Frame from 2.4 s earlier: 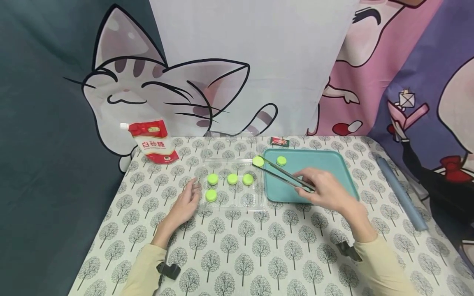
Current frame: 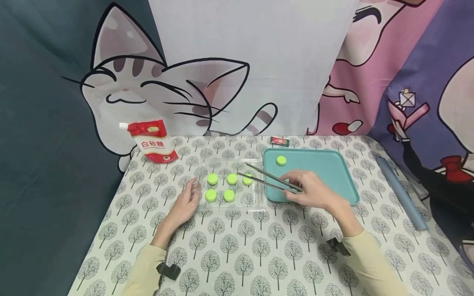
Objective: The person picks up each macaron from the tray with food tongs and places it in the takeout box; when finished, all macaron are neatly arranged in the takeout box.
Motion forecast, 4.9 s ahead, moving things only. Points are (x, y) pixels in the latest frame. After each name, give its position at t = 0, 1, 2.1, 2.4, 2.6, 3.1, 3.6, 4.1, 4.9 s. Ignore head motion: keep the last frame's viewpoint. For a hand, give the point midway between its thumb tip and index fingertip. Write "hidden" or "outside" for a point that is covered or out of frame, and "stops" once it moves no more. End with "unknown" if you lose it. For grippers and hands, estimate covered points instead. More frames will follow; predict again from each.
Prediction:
metal food tongs: (271, 179) (301, 170) (302, 172) (302, 170) (301, 169) (294, 171) (285, 181) (277, 190) (269, 196)
green macaron: (281, 160) (281, 160) (283, 159) (282, 156) (280, 154) (270, 155) (257, 168) (249, 181) (246, 193)
right hand: (282, 188) (312, 179) (312, 181) (313, 180) (312, 179) (305, 181) (295, 189) (288, 197) (282, 201)

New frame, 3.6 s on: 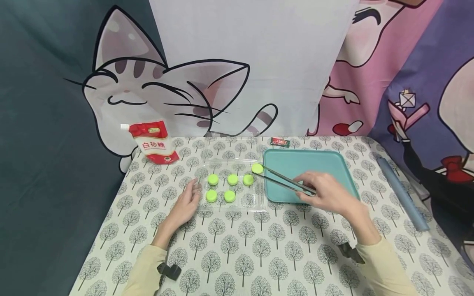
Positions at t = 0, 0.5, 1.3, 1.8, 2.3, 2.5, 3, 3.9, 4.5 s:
metal food tongs: (285, 182) (277, 190) (269, 196) (270, 197) (275, 194) (281, 190) (301, 176) (347, 170) (365, 176)
green macaron: (257, 169) (249, 181) (247, 194) stops
right hand: (296, 189) (289, 198) (282, 201) (283, 202) (287, 201) (292, 197) (311, 187) (355, 182) (373, 186)

